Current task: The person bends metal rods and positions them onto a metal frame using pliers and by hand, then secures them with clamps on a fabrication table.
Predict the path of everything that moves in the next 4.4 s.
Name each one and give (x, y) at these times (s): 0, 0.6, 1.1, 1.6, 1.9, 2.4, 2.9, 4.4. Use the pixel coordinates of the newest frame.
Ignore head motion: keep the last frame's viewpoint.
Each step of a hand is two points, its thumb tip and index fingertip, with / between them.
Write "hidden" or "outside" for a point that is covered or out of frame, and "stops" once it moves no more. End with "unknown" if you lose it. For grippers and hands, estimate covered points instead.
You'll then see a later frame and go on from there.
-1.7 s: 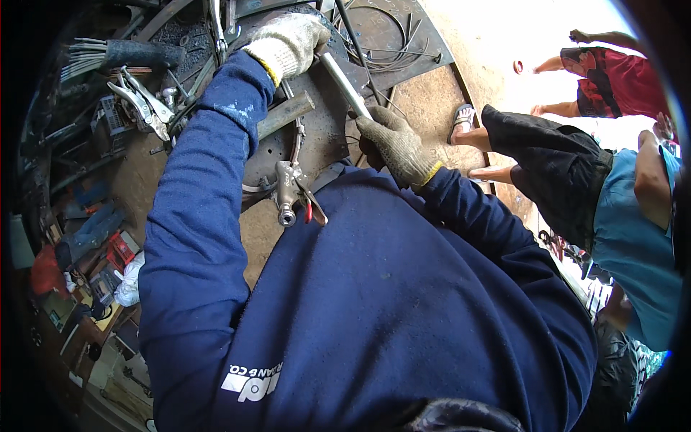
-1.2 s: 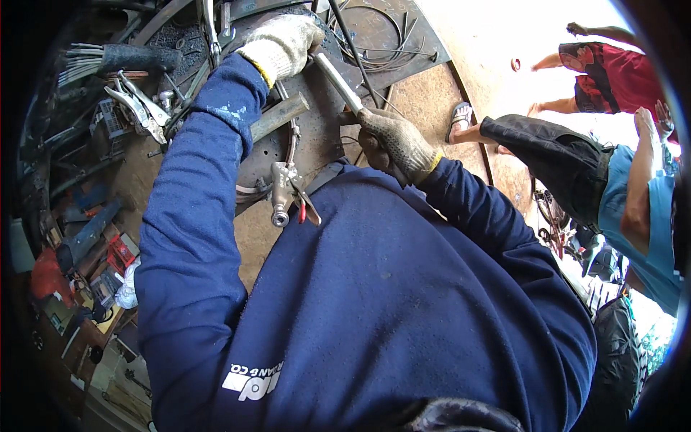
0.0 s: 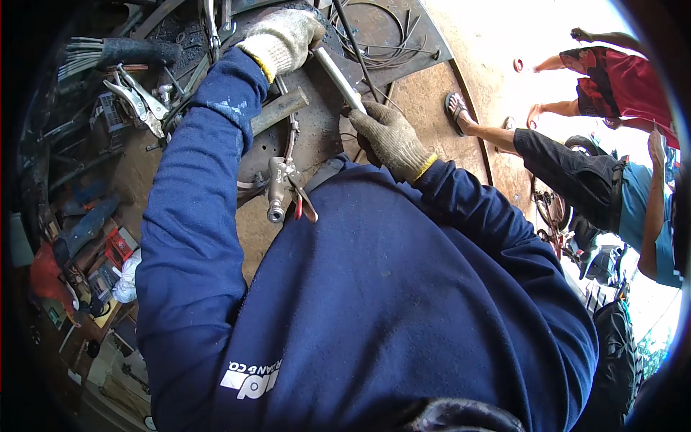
short silver metal pipe: (340, 80) (339, 85) (338, 86) (337, 85) (335, 86) (333, 89) (329, 89) (390, 24)
left hand: (296, 46)/(305, 44) (297, 46)/(306, 42) (296, 46)/(306, 42) (298, 44)/(308, 42) (297, 45)/(307, 42) (297, 45)/(307, 43) (300, 45)/(307, 42) (221, 157)/(220, 141)
right hand: (352, 115)/(349, 123) (346, 119)/(350, 103) (343, 120)/(345, 102) (341, 121)/(344, 103) (338, 120)/(345, 109) (337, 121)/(336, 114) (331, 120)/(329, 112) (347, 42)/(351, 41)

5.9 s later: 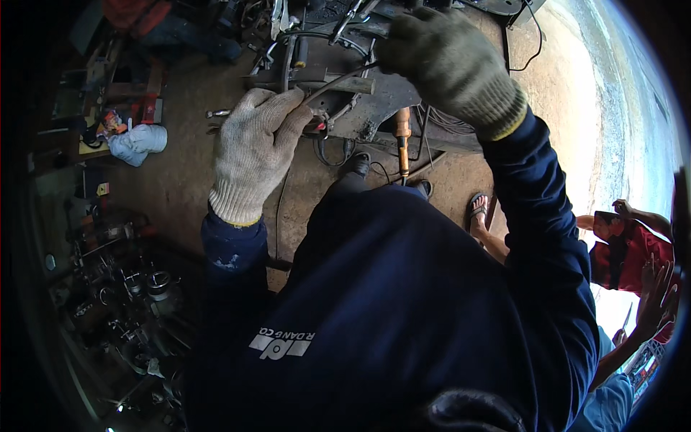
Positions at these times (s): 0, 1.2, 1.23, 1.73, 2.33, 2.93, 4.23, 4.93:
thin bent metal rod: (333, 82) (258, 119) (261, 123) (292, 91) (301, 103) (303, 92) stops
left hand: (302, 112)/(293, 90) (227, 135)/(231, 122) (235, 133)/(242, 122) (282, 82)/(299, 87) (287, 90)/(302, 103) (289, 92)/(302, 103) (293, 75)/(306, 87) (294, 82)/(305, 90)
right hand: (389, 61)/(376, 50) (286, 165)/(289, 157) (285, 162)/(288, 154) (323, 157)/(340, 154) (304, 142)/(317, 139) (302, 128)/(312, 127) (301, 138)/(318, 137) (302, 131)/(310, 130)

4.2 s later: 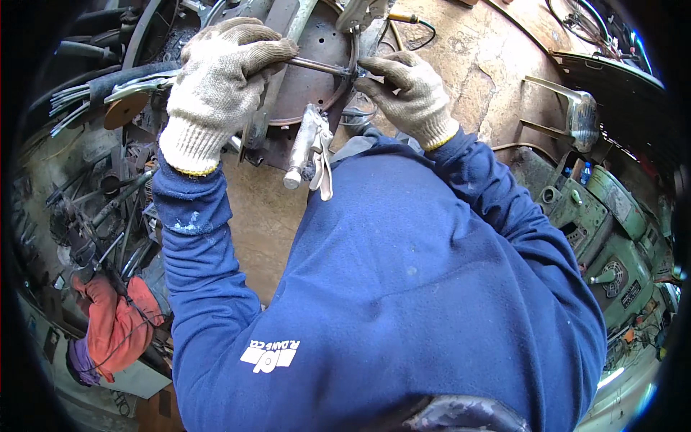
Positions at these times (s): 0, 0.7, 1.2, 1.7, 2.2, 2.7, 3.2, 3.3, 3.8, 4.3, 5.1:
left hand: (260, 66)/(287, 45) (272, 66)/(294, 43) (278, 67)/(289, 50) (289, 76)/(304, 50) (288, 71)/(303, 50) (275, 68)/(294, 45) (280, 68)/(296, 47) (281, 68)/(297, 47) (284, 71)/(303, 48) (286, 78)/(304, 50) (281, 77)/(302, 51)
right hand: (358, 86)/(364, 63) (348, 83)/(351, 72) (349, 86)/(352, 68) (357, 82)/(355, 68) (354, 82)/(354, 70) (393, 86)/(401, 62) (365, 88)/(369, 69) (356, 86)/(359, 68) (355, 83)/(355, 70) (344, 82)/(345, 63) (434, 39)/(432, 29)

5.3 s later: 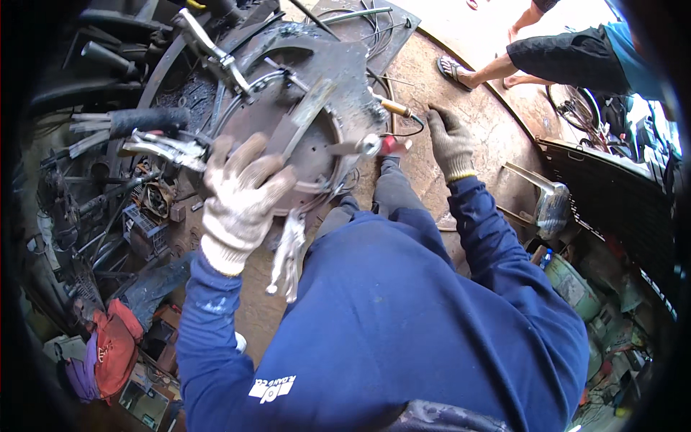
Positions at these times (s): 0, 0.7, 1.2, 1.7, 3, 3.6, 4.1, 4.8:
thin bent metal rod: (275, 180) hidden hidden hidden (247, 166) (229, 220) stops
left hand: (271, 193)/(290, 176) (275, 215)/(282, 195) (279, 211)/(284, 194) (281, 208)/(283, 194) (288, 196)/(289, 186) (293, 187)/(297, 162) (294, 184)/(302, 162) (296, 187)/(305, 172)
right hand: (429, 113)/(429, 107) (356, 56)/(353, 56) (342, 56)/(344, 58) (340, 58)/(342, 58) outside (212, 111)/(200, 113) (210, 121)/(206, 120) (209, 105)/(199, 116)

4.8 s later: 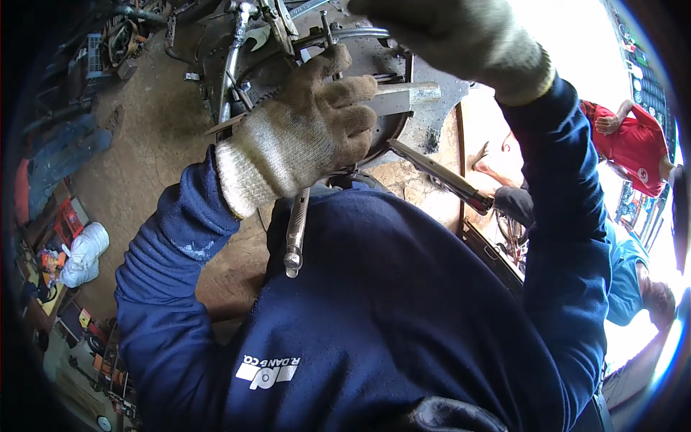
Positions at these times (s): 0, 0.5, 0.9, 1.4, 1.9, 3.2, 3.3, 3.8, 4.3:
thin bent metal rod: (238, 119) (239, 118) (240, 118) (248, 114) (249, 113) (341, 87) (350, 89) (460, 108) (585, 197)
small white chalk stick: (336, 29) (335, 29) (337, 30) (369, 11) (334, 26) (475, 152) (474, 146) (437, 77) (465, 57)
left hand: (337, 142)/(360, 138) (337, 143)/(366, 138) (337, 146)/(373, 137) (343, 144)/(357, 136) (356, 140)/(377, 119) (340, 149)/(357, 139) (343, 148)/(357, 140) (418, 174)/(475, 136) (543, 216)/(577, 187)
right hand: (386, 8)/(361, 2) (377, 24)/(347, 15) (380, 22)/(354, 16) (404, 13)/outside (381, 29)/(349, 15) (475, 154)/(471, 148) (473, 147)/(468, 142) (432, 77)/(427, 81) (466, 78)/(451, 73)

